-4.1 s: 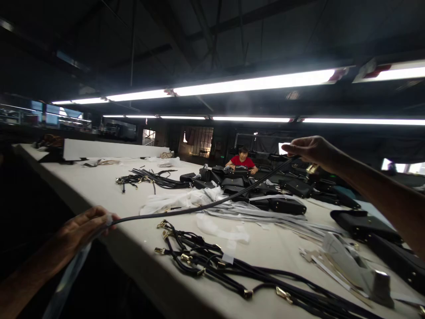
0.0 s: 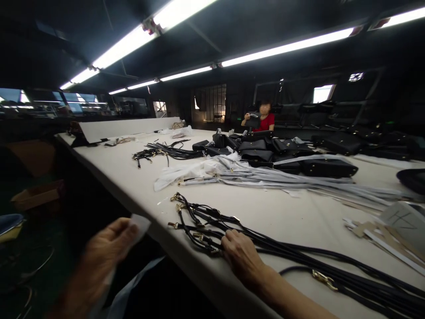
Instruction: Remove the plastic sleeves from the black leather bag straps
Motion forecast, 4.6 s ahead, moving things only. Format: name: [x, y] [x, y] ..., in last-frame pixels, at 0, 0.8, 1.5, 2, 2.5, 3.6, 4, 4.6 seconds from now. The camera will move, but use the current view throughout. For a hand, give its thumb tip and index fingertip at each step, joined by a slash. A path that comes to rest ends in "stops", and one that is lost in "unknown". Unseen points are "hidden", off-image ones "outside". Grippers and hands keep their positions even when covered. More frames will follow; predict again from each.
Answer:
black leather strap with gold clasps: [249, 245] [283, 247] [281, 292] [274, 284] [267, 288] [261, 297] [276, 297] [271, 305]
translucent plastic sleeve: hidden [221, 269] [230, 296] [236, 305] [225, 296] [238, 310] [251, 311] [265, 309]
right hand: [228, 249]/[224, 251] [286, 251]/[271, 250] [295, 312]/outside [283, 295]/[277, 303] outside/[275, 294] [277, 307]/[279, 310] [289, 315]/[286, 318] [283, 304]/[287, 313]

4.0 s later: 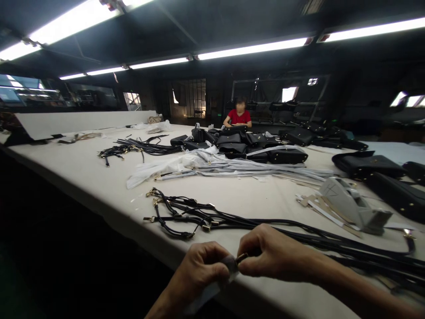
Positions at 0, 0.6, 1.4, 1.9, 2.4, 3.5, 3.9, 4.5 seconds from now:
black leather strap with gold clasps: [239, 260] [235, 267] [239, 268] [252, 277] [257, 278] [241, 258] [219, 251] [128, 129]
translucent plastic sleeve: [219, 276] [231, 272] [235, 271] [245, 278] [246, 276] [209, 289] [201, 281] [26, 284]
left hand: [226, 275]/[232, 264] [236, 280]/[240, 263] [238, 281]/[239, 249] [241, 279]/[249, 263] [246, 286]/[247, 260] [229, 247]/[223, 259] [216, 228]/[215, 241] [71, 132]/[71, 150]
right hand: [247, 270]/[246, 274] [243, 264]/[246, 270] [250, 269]/[254, 277] [263, 279]/[259, 283] [272, 284]/[259, 287] [259, 263]/[262, 269] [234, 249]/[239, 255] [154, 111]/[191, 136]

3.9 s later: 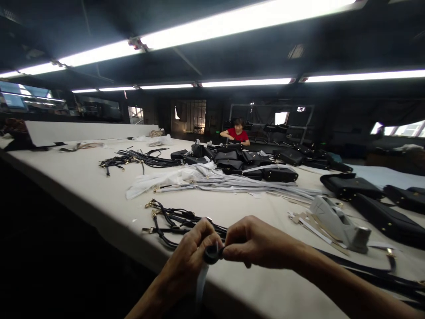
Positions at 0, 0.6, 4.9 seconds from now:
black leather strap with gold clasps: [218, 253] [163, 149] hidden
translucent plastic sleeve: [202, 279] [75, 260] hidden
left hand: [215, 231]/[214, 246] [123, 148]/[116, 160] [156, 185]/[153, 185]
right hand: [230, 251]/[234, 257] [186, 141]/[203, 155] unknown

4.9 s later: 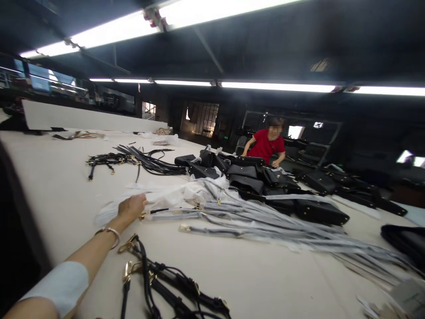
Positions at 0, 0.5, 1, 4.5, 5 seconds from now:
left hand: [148, 204]/[144, 203] [151, 213]/[147, 210] [221, 214]/[225, 200] unknown

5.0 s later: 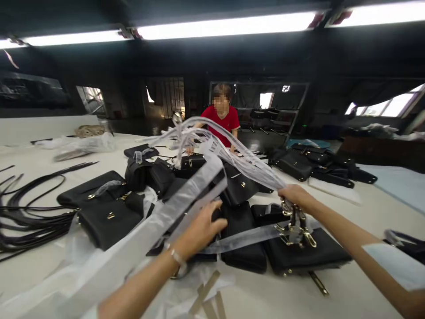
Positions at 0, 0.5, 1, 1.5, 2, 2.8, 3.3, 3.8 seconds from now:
bundle of sleeved straps: hidden [250, 172] [257, 183] stops

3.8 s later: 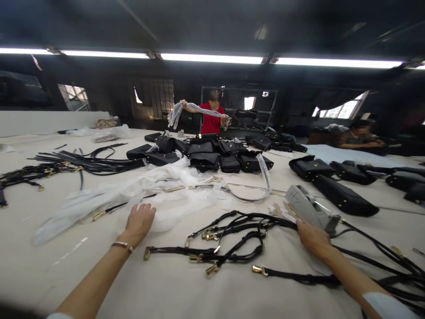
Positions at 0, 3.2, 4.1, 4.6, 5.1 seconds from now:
bundle of black leather straps: [289, 226] [262, 233] stops
translucent plastic sleeve: hidden [159, 221] [126, 170] [93, 244] outside
black leather strap with gold clasps: [299, 277] hidden hidden [242, 242] [237, 256]
left hand: [155, 214]/[155, 214] [119, 247]/[123, 249] [118, 156]/[119, 147] unknown

